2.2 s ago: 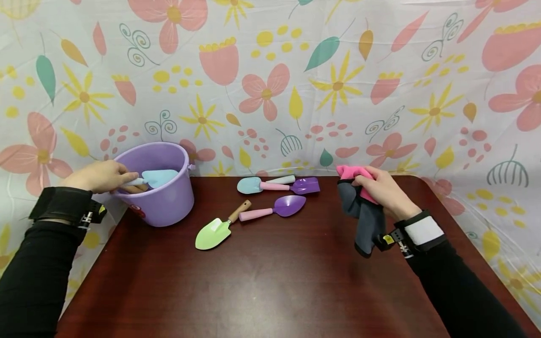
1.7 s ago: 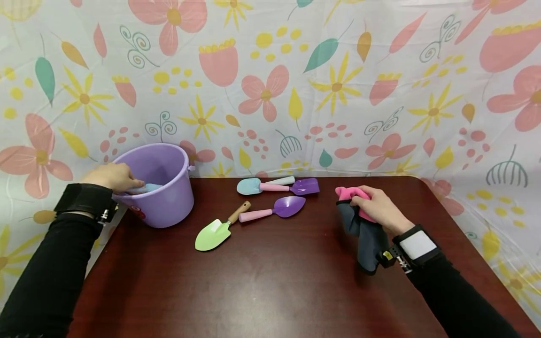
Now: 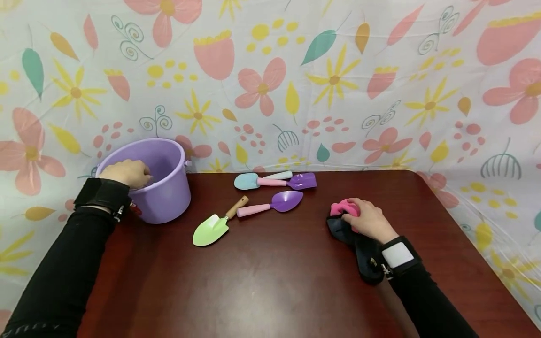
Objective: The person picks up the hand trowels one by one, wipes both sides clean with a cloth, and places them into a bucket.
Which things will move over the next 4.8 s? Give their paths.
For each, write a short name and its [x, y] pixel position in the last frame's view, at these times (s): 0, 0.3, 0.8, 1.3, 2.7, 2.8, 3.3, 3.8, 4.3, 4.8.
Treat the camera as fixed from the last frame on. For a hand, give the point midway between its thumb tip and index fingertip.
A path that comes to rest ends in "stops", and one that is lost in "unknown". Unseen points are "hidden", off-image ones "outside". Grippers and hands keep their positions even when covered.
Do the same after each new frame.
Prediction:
pink and gray cloth: [355, 236] [356, 236] [353, 234] [350, 232] [342, 228] [341, 227] [341, 205] [330, 186] [315, 178] [293, 178]
pointed purple trowel with pink handle: [275, 204] [275, 204] [275, 204] [275, 204] [279, 203] [279, 203] [280, 192] [275, 181] [279, 177] [281, 182]
left hand: [159, 180] [168, 171] [205, 176] [252, 199] [278, 210] [279, 210] [286, 196] [275, 196] [283, 191] [286, 193]
right hand: [354, 208] [359, 207] [355, 208] [351, 207] [343, 209] [342, 207] [342, 178] [333, 161] [318, 164] [293, 174]

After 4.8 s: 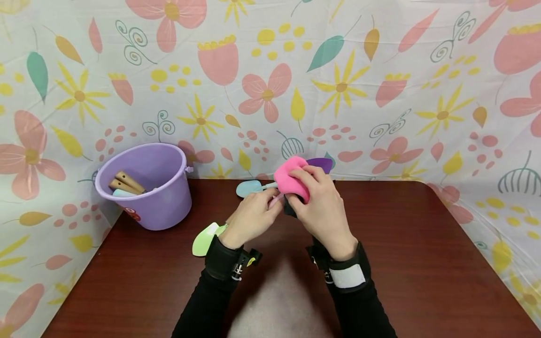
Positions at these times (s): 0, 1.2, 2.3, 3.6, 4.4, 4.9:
pink and gray cloth: [296, 188] [312, 184] [303, 197] [325, 189] [297, 202] [305, 192]
pointed purple trowel with pink handle: [283, 192] [287, 189] [286, 184] [292, 190] [286, 181] [291, 185]
right hand: [297, 183] [317, 173] [308, 188] [336, 174] [300, 192] [310, 181]

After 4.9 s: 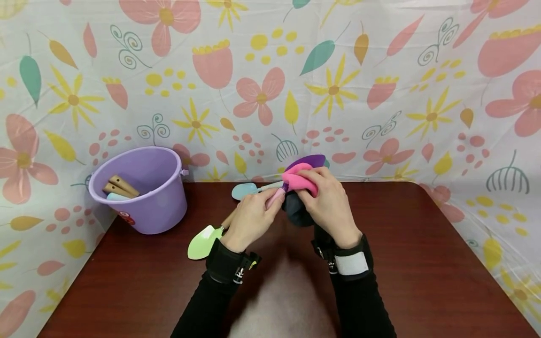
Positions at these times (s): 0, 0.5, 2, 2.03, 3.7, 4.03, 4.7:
pink and gray cloth: [299, 192] [316, 187] [313, 202] [313, 202] [323, 189] [324, 191] [325, 195]
pointed purple trowel with pink handle: [286, 185] [289, 187] [303, 188] [304, 188] [305, 204] [308, 204] [298, 195]
left hand: [290, 201] [291, 205] [301, 206] [300, 207] [298, 218] [302, 214] [296, 201]
right hand: [304, 181] [326, 167] [339, 169] [339, 169] [355, 171] unknown

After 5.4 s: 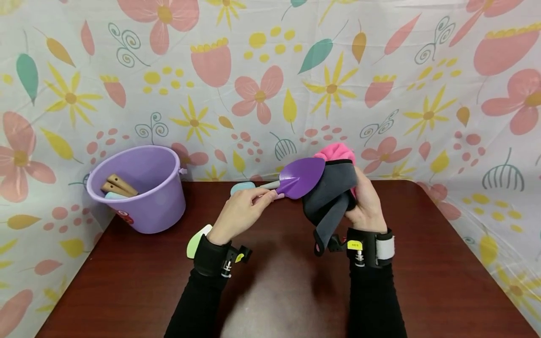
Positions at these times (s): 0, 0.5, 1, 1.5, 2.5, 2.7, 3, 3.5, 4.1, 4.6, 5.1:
pink and gray cloth: [330, 191] [306, 201] [316, 191] [318, 191] [307, 200] [307, 200] [309, 198] [325, 192] [333, 188] [351, 192] [371, 211]
pointed purple trowel with pink handle: [287, 186] [289, 181] [305, 202] [291, 201] [291, 188] [294, 188] [296, 192] [293, 195] [275, 186] [223, 168] [158, 160]
left hand: [286, 195] [288, 195] [295, 216] [290, 207] [283, 204] [286, 206] [292, 206] [292, 200] [270, 202] [217, 181] [154, 169]
right hand: [353, 166] [328, 170] [343, 171] [345, 169] [330, 168] [330, 167] [335, 171] [351, 163] [354, 160] [358, 157] [371, 176]

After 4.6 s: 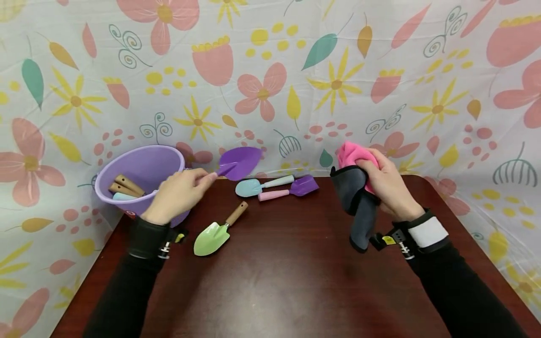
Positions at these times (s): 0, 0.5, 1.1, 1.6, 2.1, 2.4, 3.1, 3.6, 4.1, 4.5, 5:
pink and gray cloth: [356, 191] [377, 210] [390, 236] [375, 245] [365, 245] [363, 246] [366, 246] [367, 246] [365, 247] stops
pointed purple trowel with pink handle: [227, 169] [163, 162] [136, 176] [147, 190] hidden hidden hidden [123, 196] stops
green trowel with wooden handle: [219, 231] [219, 231] [219, 231] [219, 231] [219, 231] [219, 231] [219, 231] [219, 231] [219, 231] [211, 240] [231, 244]
left hand: [222, 182] [159, 171] [130, 182] [147, 193] [158, 194] [161, 190] [172, 167] [216, 173] [247, 204] [248, 219] [240, 222]
right hand: [364, 155] [377, 175] [384, 202] [370, 214] [365, 219] [362, 220] [370, 219] [368, 219] [358, 222] stops

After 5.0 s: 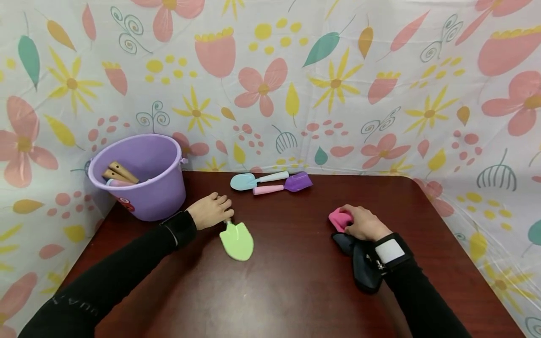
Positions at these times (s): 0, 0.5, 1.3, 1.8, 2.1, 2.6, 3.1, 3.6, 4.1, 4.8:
pink and gray cloth: [355, 246] [353, 216] [318, 185] [289, 192] [291, 193] [296, 193] [315, 190] [315, 188] [307, 190] [306, 197]
green trowel with wooden handle: [232, 232] [255, 195] [280, 166] [288, 165] [293, 166] [293, 173] stops
left hand: [235, 216] [249, 202] [278, 186] [280, 189] [282, 190] [284, 189] [293, 192] [294, 194] [292, 187] [291, 185]
right hand: [351, 220] [358, 190] [333, 165] [296, 179] [298, 176] [306, 173] [330, 169] [327, 169] [314, 173] [314, 178]

